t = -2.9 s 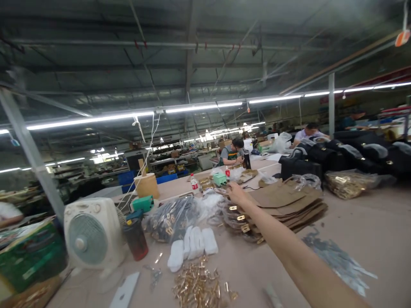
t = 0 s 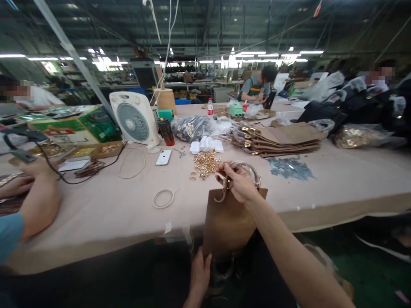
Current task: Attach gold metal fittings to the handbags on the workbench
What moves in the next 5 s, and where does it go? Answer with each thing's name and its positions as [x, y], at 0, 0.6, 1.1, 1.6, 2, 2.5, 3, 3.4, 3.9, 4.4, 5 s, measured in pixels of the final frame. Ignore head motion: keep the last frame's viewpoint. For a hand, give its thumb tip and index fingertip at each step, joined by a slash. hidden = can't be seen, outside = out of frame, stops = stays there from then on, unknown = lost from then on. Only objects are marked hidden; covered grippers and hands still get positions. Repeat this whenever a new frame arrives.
gold metal strap fitting: hidden hidden hidden hidden hidden [228, 167] [232, 175] [223, 189] [222, 189] [222, 190] [223, 187]
left hand: [210, 254]/[207, 245] [235, 228]/[237, 219] [243, 216]/[234, 206] [234, 199]/[234, 199] [233, 198]/[233, 199] [232, 198]/[233, 199] [229, 194]/[227, 187] [224, 190]/[224, 191] [221, 188]/[222, 192] [221, 190]/[223, 195] [223, 192]/[222, 191]
right hand: [224, 164]/[225, 164] [212, 168]/[215, 170] [211, 184]/[212, 183] [255, 179]/[252, 177] [249, 172]/[247, 170] [229, 168]/[229, 167] [232, 176]/[229, 174] [226, 190]/[222, 187] [224, 194]/[223, 188] [225, 195]/[223, 190] [227, 192]/[224, 185]

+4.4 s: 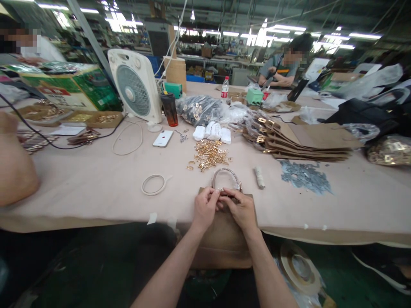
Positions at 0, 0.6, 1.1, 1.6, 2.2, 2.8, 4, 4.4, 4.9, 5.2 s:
gold metal strap fitting: [220, 191] [223, 187] [230, 190] [249, 197] [252, 206] [249, 206] [250, 203] [245, 203] stops
left hand: [219, 190]/[220, 196] [221, 193]/[220, 191] [225, 199]/[228, 191] [218, 192]/[217, 184] [245, 200]/[250, 196] [265, 199]/[266, 198] [248, 215]/[235, 194] stops
right hand: [222, 196]/[221, 191] [226, 194]/[223, 186] [226, 194]/[226, 187] [251, 198]/[247, 192] [254, 211]/[250, 206] [249, 206]/[246, 203] [249, 202]/[248, 202] [246, 203]/[246, 202] [246, 204]/[254, 198] [244, 203]/[255, 191]

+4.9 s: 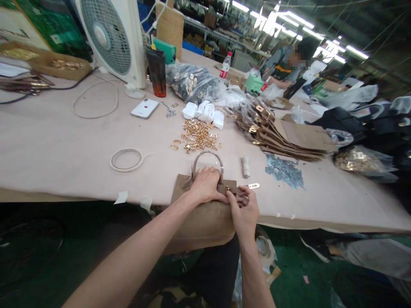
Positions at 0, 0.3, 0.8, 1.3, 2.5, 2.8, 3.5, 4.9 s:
brown handbag: [204, 216] [204, 216] [205, 212] [205, 209] [205, 205] [204, 205] [207, 205] [207, 207]
gold metal strap fitting: hidden hidden hidden hidden [237, 146] [225, 157] [198, 176] [191, 177]
left hand: [231, 199]/[218, 182] [231, 201]/[218, 182] [213, 190]/[216, 176] [200, 182]/[190, 185] [193, 172]/[187, 180] [191, 174]/[188, 170] [188, 164]/[191, 164] [187, 166]/[191, 165]
right hand: [230, 192]/[239, 186] [228, 191]/[240, 179] [229, 188]/[235, 179] [236, 186]/[243, 178] [230, 145]/[232, 145] [230, 155]/[227, 153] [199, 181]/[196, 176] [192, 179]/[190, 175]

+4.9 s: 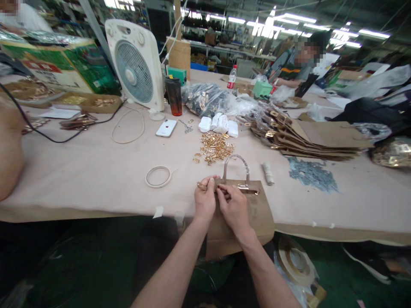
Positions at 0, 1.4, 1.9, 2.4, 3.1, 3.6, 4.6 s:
brown handbag: [240, 217] [244, 217] [241, 218] [241, 210] [242, 216] [243, 221] [239, 208]
right hand: [221, 190]/[218, 187] [265, 159]/[259, 159] [287, 156]/[286, 151] [321, 177]/[318, 173] [289, 168]/[287, 163] [234, 167]/[230, 157] [231, 138]/[226, 132]

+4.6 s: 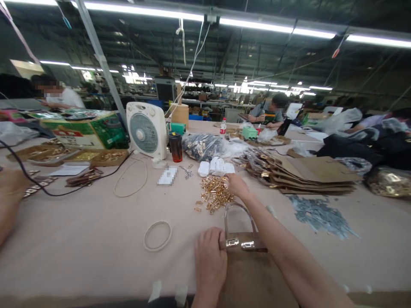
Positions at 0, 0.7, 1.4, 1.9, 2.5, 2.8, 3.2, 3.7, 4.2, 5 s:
brown handbag: [252, 275] [252, 260] [257, 300] [267, 300] [263, 299] [264, 298] [265, 297] [261, 295] [268, 293] [270, 300]
gold metal clasp: hidden [229, 178] [245, 245] [257, 240] [252, 246] [250, 247] [254, 251] [253, 249] [256, 252] [261, 258]
left hand: [222, 235]/[225, 240] [222, 235]/[226, 239] [224, 234]/[219, 222] [259, 261]/[258, 238] [253, 252]/[254, 235] [252, 252]/[250, 237] [256, 256]/[258, 245] [255, 253]/[255, 245] [257, 255]/[258, 247] [259, 261]/[264, 251]
right hand: [230, 183]/[224, 177] [229, 182]/[227, 177] [245, 254]/[244, 241] [255, 246]/[258, 240] [257, 250]/[253, 246] [256, 249]/[252, 245] [257, 252]/[255, 247] [260, 253]/[258, 253] [263, 254]/[259, 251] [268, 251]/[252, 257]

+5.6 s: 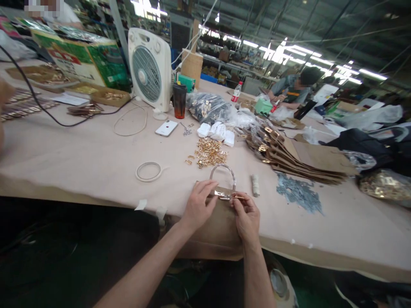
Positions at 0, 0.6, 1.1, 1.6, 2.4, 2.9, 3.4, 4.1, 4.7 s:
thin white tape roll: [149, 171] [149, 171] [149, 171] [149, 172] [181, 178] [180, 174] [178, 173] [184, 178] [222, 177]
gold metal clasp: [233, 198] [217, 206] hidden hidden hidden [186, 178] [187, 180] [185, 176] [176, 163]
left hand: [217, 196]/[222, 183] [223, 207]/[223, 196] [213, 195]/[217, 202] [189, 191]/[195, 194] [187, 185]/[194, 191] [183, 184]/[188, 182] [180, 183]/[189, 185] [193, 180]/[185, 183] [187, 162]/[179, 168]
right hand: [236, 200]/[237, 195] [218, 212]/[222, 200] [185, 177]/[183, 170] [165, 170]/[164, 170] [197, 181]/[195, 182] [197, 183]/[194, 180] [198, 181]/[195, 182] [199, 180]/[197, 183] [215, 173]/[214, 174]

